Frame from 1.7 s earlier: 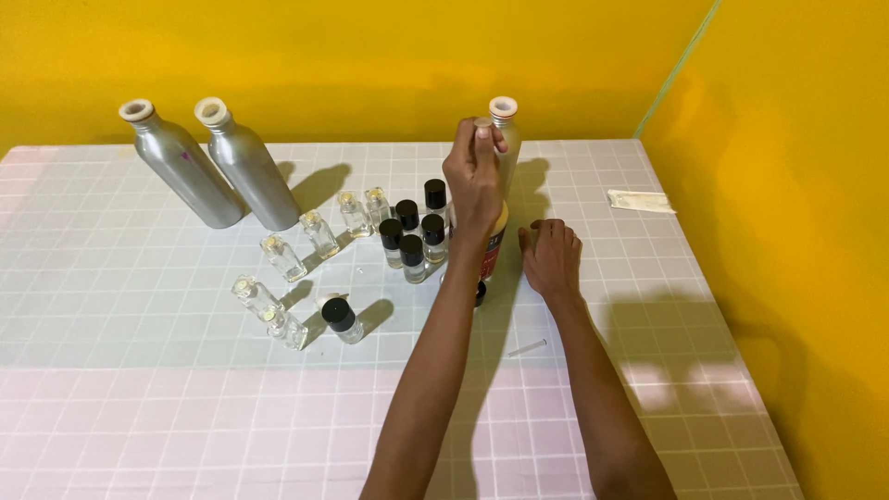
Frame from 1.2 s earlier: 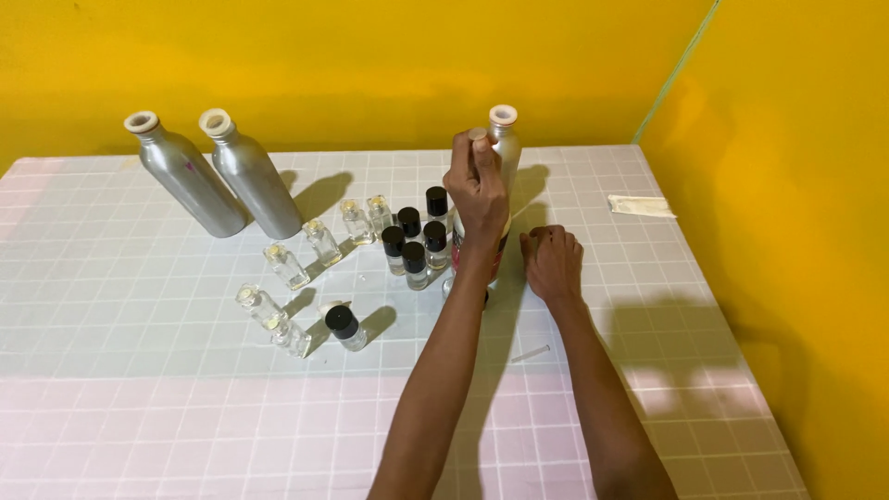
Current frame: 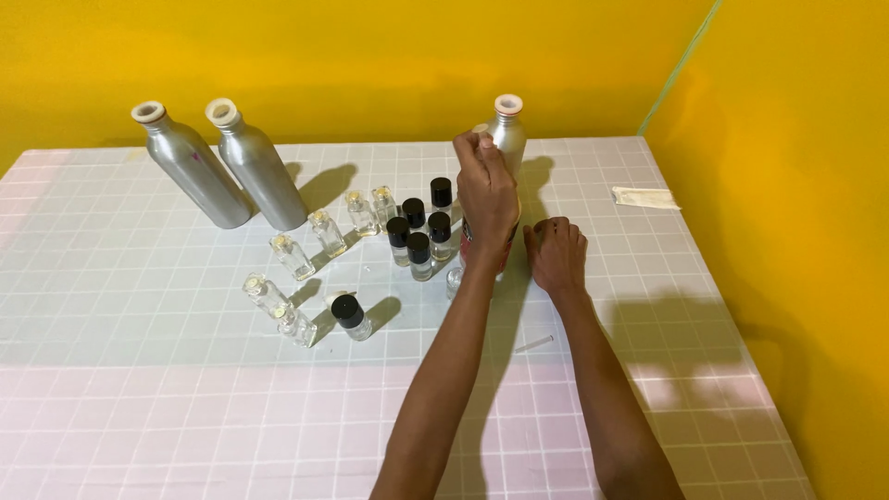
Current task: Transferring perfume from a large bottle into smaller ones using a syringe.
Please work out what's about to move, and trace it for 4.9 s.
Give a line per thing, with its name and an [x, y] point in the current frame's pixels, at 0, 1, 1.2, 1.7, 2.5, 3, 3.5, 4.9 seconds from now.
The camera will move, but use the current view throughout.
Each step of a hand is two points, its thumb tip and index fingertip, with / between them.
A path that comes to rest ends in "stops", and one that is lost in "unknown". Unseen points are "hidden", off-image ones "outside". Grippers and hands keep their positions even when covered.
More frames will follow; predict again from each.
clear plastic syringe with green needle hub: [483, 147] [504, 158] stops
left hand: [483, 141]/[491, 139] [510, 137]/[473, 106] [513, 145]/[507, 132] [517, 140]/[523, 132] [507, 142]/[499, 112] [517, 153]/[441, 91] [512, 144]/[503, 131] [496, 153]/[521, 156]

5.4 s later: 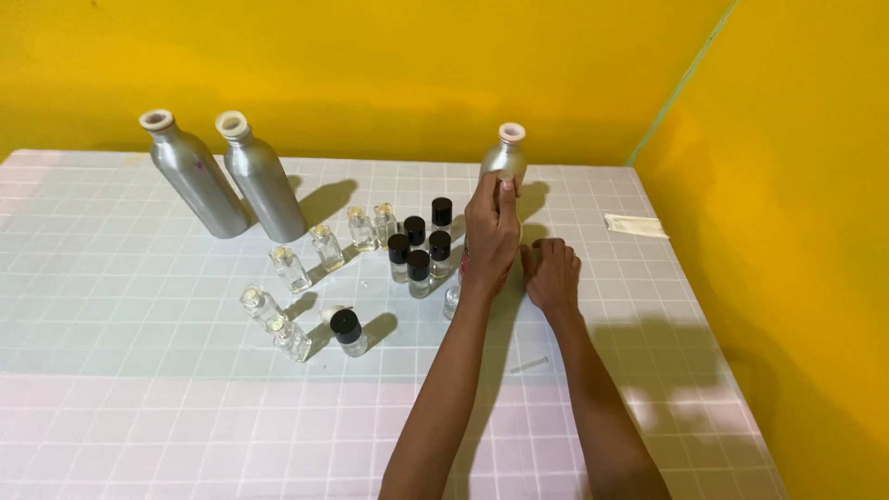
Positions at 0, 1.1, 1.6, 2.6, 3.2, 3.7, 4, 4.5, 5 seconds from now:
clear plastic syringe with green needle hub: [504, 189] [501, 172] [507, 179] [355, 199] [352, 185] [363, 205] [369, 210] [375, 213] [447, 191]
small round clear glass bottle: [453, 301] [453, 301] [453, 301] [454, 301] [463, 308] [504, 253] [500, 255] [505, 242] [524, 246]
left hand: [502, 177]/[520, 190] [503, 158]/[514, 178] [535, 174]/[482, 124] [318, 202]/[324, 170] [301, 188]/[312, 149] [300, 216]/[322, 176] [293, 226]/[331, 191] [302, 228]/[339, 194] [411, 177]/[429, 156]
right hand: [539, 268]/[535, 245] [538, 278]/[540, 254] [529, 268]/[537, 258] [447, 314]/[461, 287] [466, 326]/[485, 314] [506, 276]/[507, 236] [501, 281]/[501, 241] [501, 263]/[502, 224] [514, 267]/[517, 227]

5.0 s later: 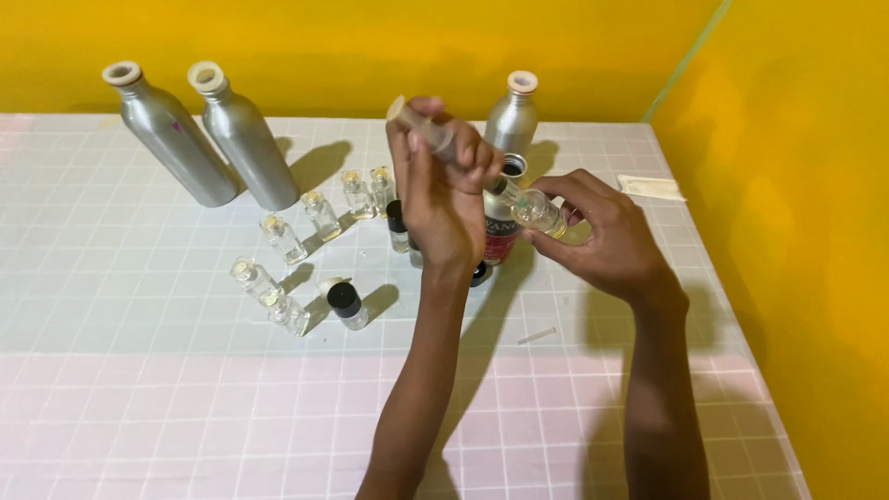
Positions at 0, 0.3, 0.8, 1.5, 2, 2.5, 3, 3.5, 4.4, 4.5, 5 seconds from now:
clear plastic syringe with green needle hub: [453, 149] [441, 182] [408, 189] [416, 197] [407, 196] [407, 194] [404, 193] [409, 182] [406, 193] stops
small round clear glass bottle: [539, 212] [536, 215] [533, 204] [558, 209] [555, 209] [553, 209] [549, 213] [548, 216] [551, 209] stops
left hand: [411, 132]/[432, 106] [340, 164]/[418, 187] [302, 175]/[368, 206] [300, 193]/[362, 217] [297, 192]/[355, 214] [299, 183]/[349, 211] [294, 164]/[357, 202] [305, 143]/[351, 178] [309, 167]/[351, 197] stops
right hand: [527, 236]/[531, 191] [525, 239]/[524, 191] [520, 229]/[522, 177] [535, 232]/[550, 183] [536, 226]/[552, 181] [531, 226]/[546, 179] [532, 228]/[540, 186] [529, 229]/[537, 189] [525, 224]/[542, 180] stops

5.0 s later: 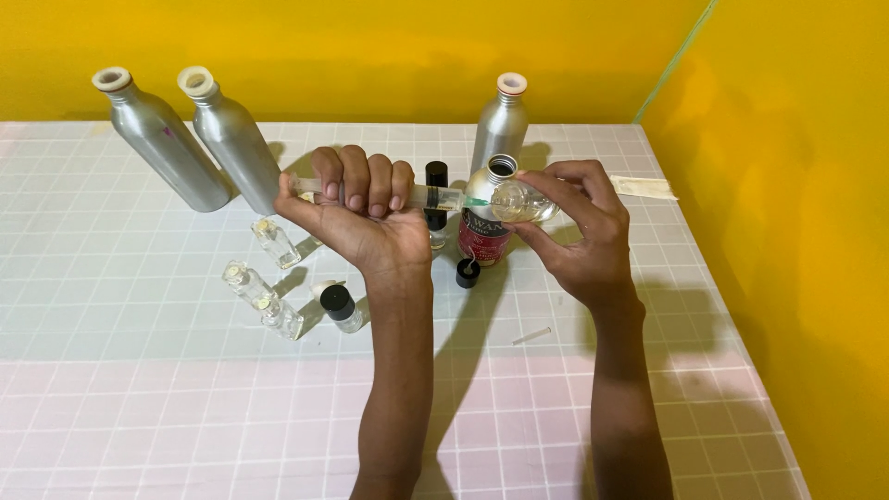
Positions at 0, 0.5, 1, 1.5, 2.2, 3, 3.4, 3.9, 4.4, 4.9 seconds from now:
clear plastic syringe with green needle hub: [385, 193] [385, 194] [378, 194] [392, 198] [393, 199] [392, 199] [412, 191] [414, 193] [415, 189] [401, 185]
left hand: [286, 171]/[329, 201] [283, 171]/[327, 202] [272, 169]/[319, 201] [286, 194]/[341, 217] [286, 205]/[345, 219] [286, 204]/[346, 214] [310, 183]/[373, 197] [315, 181]/[379, 202] [315, 177]/[369, 204] [299, 171]/[343, 197]

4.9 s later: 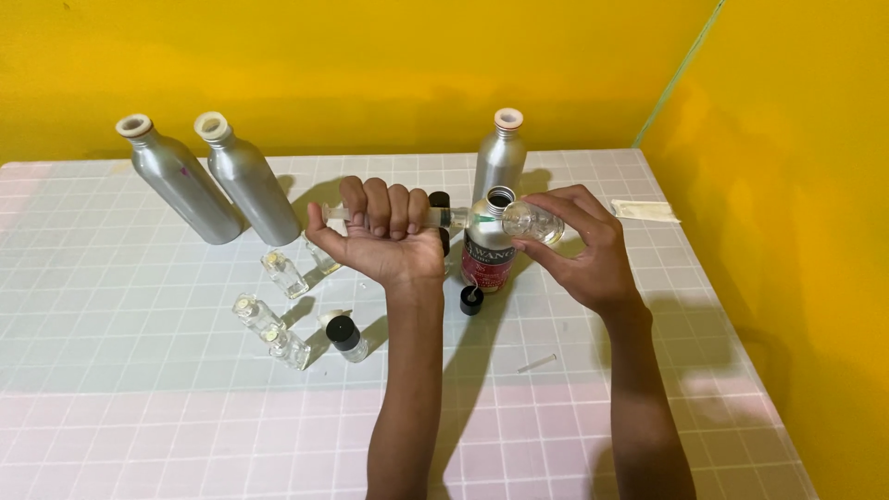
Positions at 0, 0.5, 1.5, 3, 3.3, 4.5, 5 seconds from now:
clear plastic syringe with green needle hub: [408, 217] [402, 216] [390, 218] [412, 222] [417, 220] [417, 222] [408, 222]
small round clear glass bottle: [532, 224] [523, 227] [506, 230] [517, 227] [516, 223] [514, 227] [509, 230]
left hand: [313, 206]/[354, 229] [313, 194]/[348, 221] [298, 193]/[334, 222] [320, 212]/[370, 233] [324, 213]/[376, 229] [323, 219]/[381, 235] [315, 210]/[367, 230]
right hand: [516, 244]/[523, 201] [508, 250]/[512, 204] [491, 252]/[494, 209] [500, 247]/[506, 204] [499, 246]/[506, 203] [500, 249]/[504, 206] [498, 250]/[500, 208]

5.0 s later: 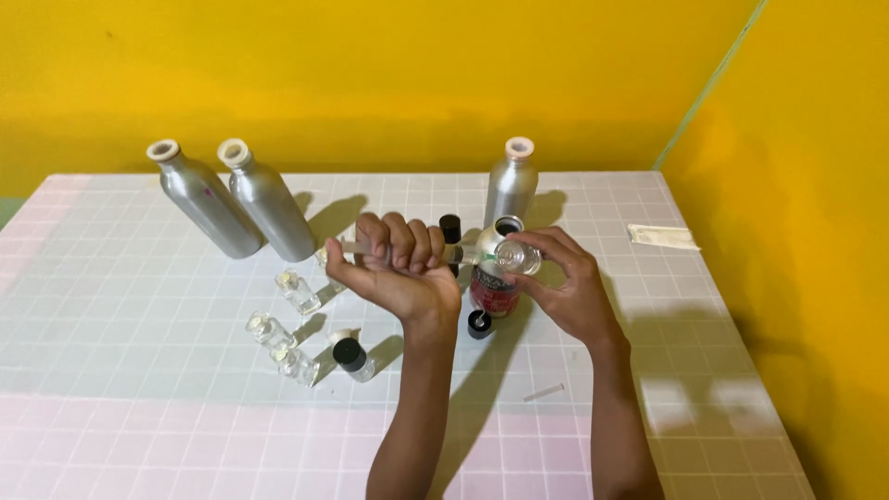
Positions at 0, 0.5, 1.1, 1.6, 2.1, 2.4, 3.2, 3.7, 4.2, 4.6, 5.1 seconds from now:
small round clear glass bottle: [517, 258] [512, 258] [514, 259] [514, 259] [520, 254] [522, 251] [528, 247] stops
left hand: [326, 242]/[375, 260] [311, 233]/[351, 257] [313, 228]/[351, 256] [320, 233]/[356, 261] [326, 244]/[366, 267] [327, 246]/[366, 268] [323, 259]/[367, 277] [332, 257]/[374, 278] [339, 258]/[382, 275] [335, 258]/[381, 272] [326, 258]/[372, 269]
right hand: [506, 278]/[508, 236] [502, 278]/[505, 237] [501, 277]/[505, 237] [501, 276]/[504, 237] [507, 271]/[511, 232] [505, 268]/[513, 230] [506, 262]/[524, 224] [508, 262]/[529, 226] [508, 262]/[527, 226] [508, 256]/[535, 226] [507, 259]/[525, 226]

